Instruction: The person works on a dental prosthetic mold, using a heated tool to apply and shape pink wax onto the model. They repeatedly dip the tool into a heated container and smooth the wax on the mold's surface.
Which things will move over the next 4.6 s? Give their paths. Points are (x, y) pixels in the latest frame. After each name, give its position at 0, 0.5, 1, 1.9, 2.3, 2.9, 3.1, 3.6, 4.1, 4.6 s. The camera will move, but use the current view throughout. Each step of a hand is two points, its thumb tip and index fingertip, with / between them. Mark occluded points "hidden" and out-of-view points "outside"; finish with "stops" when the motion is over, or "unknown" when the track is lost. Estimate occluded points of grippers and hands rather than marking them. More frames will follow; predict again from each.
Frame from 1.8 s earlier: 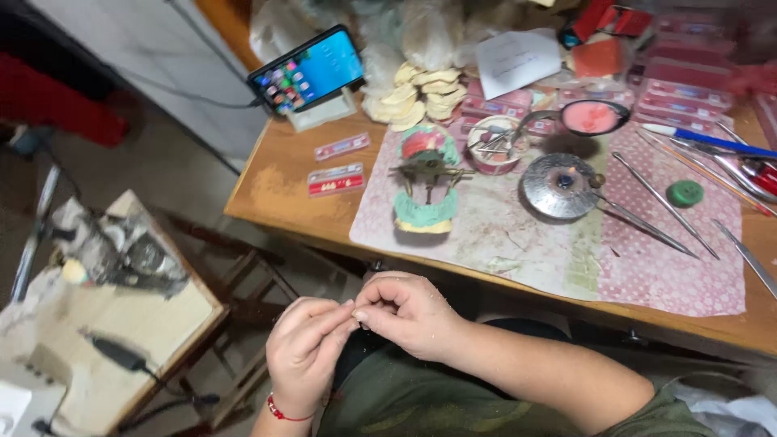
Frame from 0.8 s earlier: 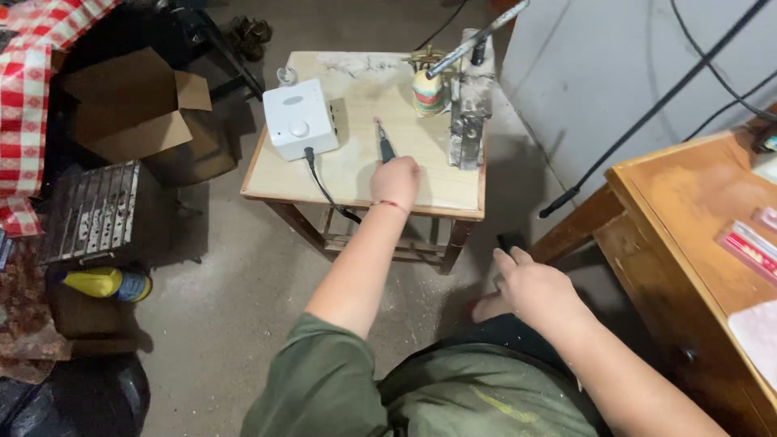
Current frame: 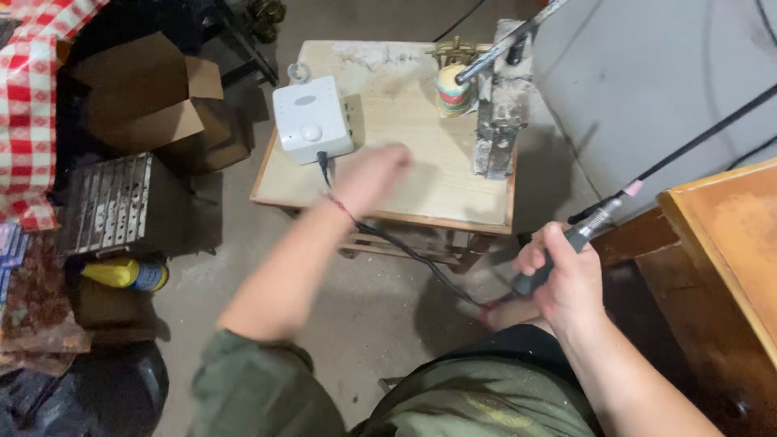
dark rotary handpiece with pink bit: (571, 243) (547, 265) (560, 271) (586, 275) (571, 307) (556, 308) (555, 309) (559, 311) stops
small artificial tooth: hidden hidden (529, 263) (571, 285) (576, 297) (571, 298) (571, 299) (572, 303) (571, 306) (572, 310)
left hand: (401, 169)/(410, 165) (354, 149)/(359, 145) (522, 265)/(525, 266) (573, 285)/(573, 278) (583, 300)/(578, 291) (580, 302)/(569, 298) (579, 302)/(568, 302) (577, 305)/(567, 303) (575, 307)/(563, 307) (577, 308)/(563, 308)
right hand: (545, 225)/(538, 238) (544, 240)/(538, 231) (532, 262)/(534, 277) (589, 284)/(572, 271) (548, 309)/(566, 313) (542, 309)/(552, 316) (544, 313)/(545, 315) (549, 308)/(551, 316) (547, 317)/(553, 315) (549, 317)/(556, 319)

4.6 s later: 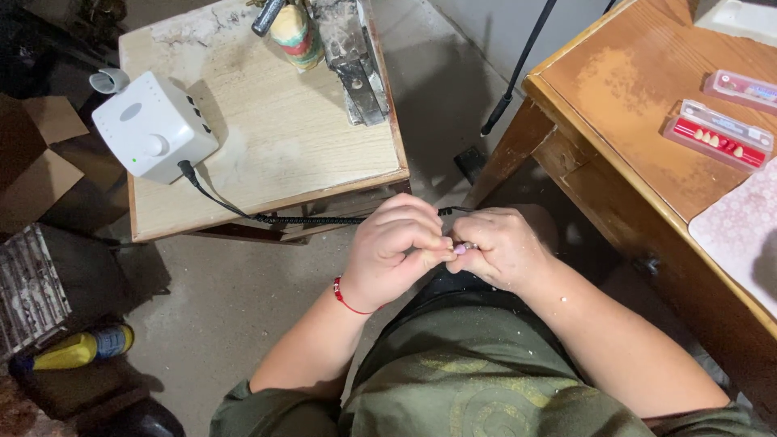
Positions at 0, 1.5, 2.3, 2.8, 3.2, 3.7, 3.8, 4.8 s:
dark rotary handpiece with pink bit: (467, 246) (463, 254) (464, 252) (467, 253) (486, 230) (480, 222) (478, 222) (472, 206)
small artificial tooth: (454, 249) (446, 257) (449, 253) (450, 254) (441, 238) hidden hidden hidden
left hand: (457, 246)/(446, 250) (454, 253)/(437, 261) (454, 257)/(441, 259) (448, 249)/(436, 256) (437, 240)/(437, 234) (440, 245)/(441, 238) (435, 245)/(440, 238) (228, 139)/(236, 137)
right hand: (446, 258)/(463, 252) (444, 270)/(454, 260) (446, 267)/(458, 262) (440, 257)/(454, 259) (446, 240)/(447, 242) (446, 244)/(447, 246) (447, 242)/(446, 242) (409, 203)/(427, 179)

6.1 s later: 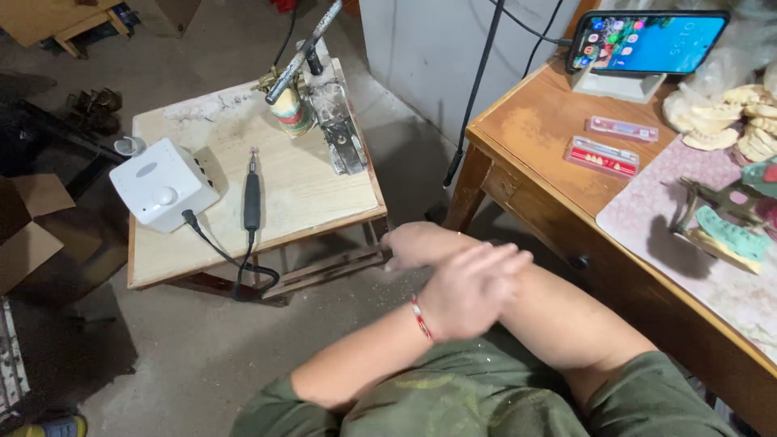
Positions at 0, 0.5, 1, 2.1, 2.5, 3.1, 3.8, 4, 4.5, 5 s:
dental casts on brass articulator: (726, 218) (726, 218) (726, 218) (726, 218) (726, 218) (729, 215) (720, 217) (717, 230) (736, 271) (716, 271)
left hand: (485, 290)/(469, 285) (458, 251)/(451, 250) outside outside outside outside outside outside outside outside
right hand: (394, 253)/(411, 244) (590, 318)/(587, 290) outside outside outside outside outside outside outside outside

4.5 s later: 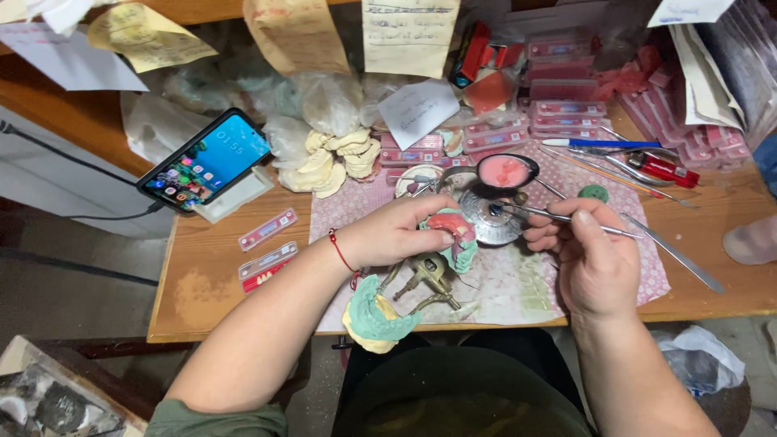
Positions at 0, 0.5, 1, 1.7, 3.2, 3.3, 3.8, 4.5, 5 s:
dental casts on brass articulator: (415, 277) (406, 288) (398, 288) stops
metal wax spatula: (568, 220) (570, 219) (588, 223) (577, 191) (576, 201) stops
left hand: (449, 239)/(462, 220) (445, 252)/(460, 237) (441, 253)/(456, 241) (442, 250)/(449, 244) stops
right hand: (576, 213)/(555, 210) (580, 213)/(556, 207) (587, 216)/(566, 210) (579, 185)/(566, 180) (574, 204)/(562, 193) (572, 206)/(560, 193) (569, 205)/(557, 191) (580, 196)/(565, 190) (588, 190)/(563, 189)

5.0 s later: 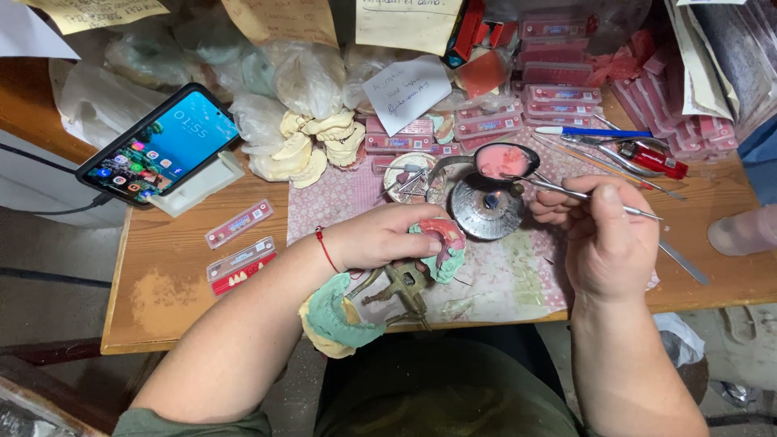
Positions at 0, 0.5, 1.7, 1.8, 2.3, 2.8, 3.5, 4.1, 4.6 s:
metal wax spatula: (585, 197) (580, 193) (566, 204) (567, 211) (540, 249) (527, 264) (528, 265) (532, 263) (518, 259)
left hand: (439, 247)/(442, 242) (439, 246)/(448, 244) (433, 252)/(450, 246) (434, 252)/(451, 246) (433, 253)/(454, 242) (434, 254)/(454, 246) (433, 254)/(456, 242) (432, 254)/(453, 245) (430, 253)/(458, 235)
right hand: (601, 185)/(571, 184) (590, 190)/(568, 182) (585, 200)/(564, 197) (586, 207)/(565, 205) (554, 245)/(528, 245) (541, 275)/(520, 268) (542, 276)/(521, 269) (551, 275)/(528, 259) (539, 273)/(519, 261)

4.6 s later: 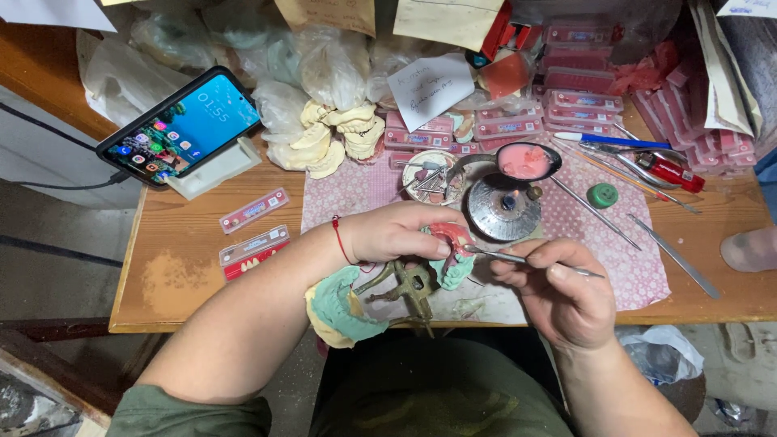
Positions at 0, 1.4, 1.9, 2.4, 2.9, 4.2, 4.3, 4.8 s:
dental casts on brass articulator: (398, 282) (398, 284) (400, 289) (411, 266) (415, 269) (414, 290) stops
metal wax spatula: (534, 262) (629, 204) (605, 227) (594, 237) stops
left hand: (447, 250)/(474, 234) (449, 251)/(462, 246) (446, 251)/(460, 238) (432, 221)/(449, 189) (402, 222)/(397, 186) (425, 313)/(399, 246) stops
right hand: (555, 277)/(535, 264) (632, 200)/(609, 190) (606, 239)/(608, 214) (546, 266)/(540, 258) (546, 255)/(541, 247) (425, 313)/(432, 315) stops

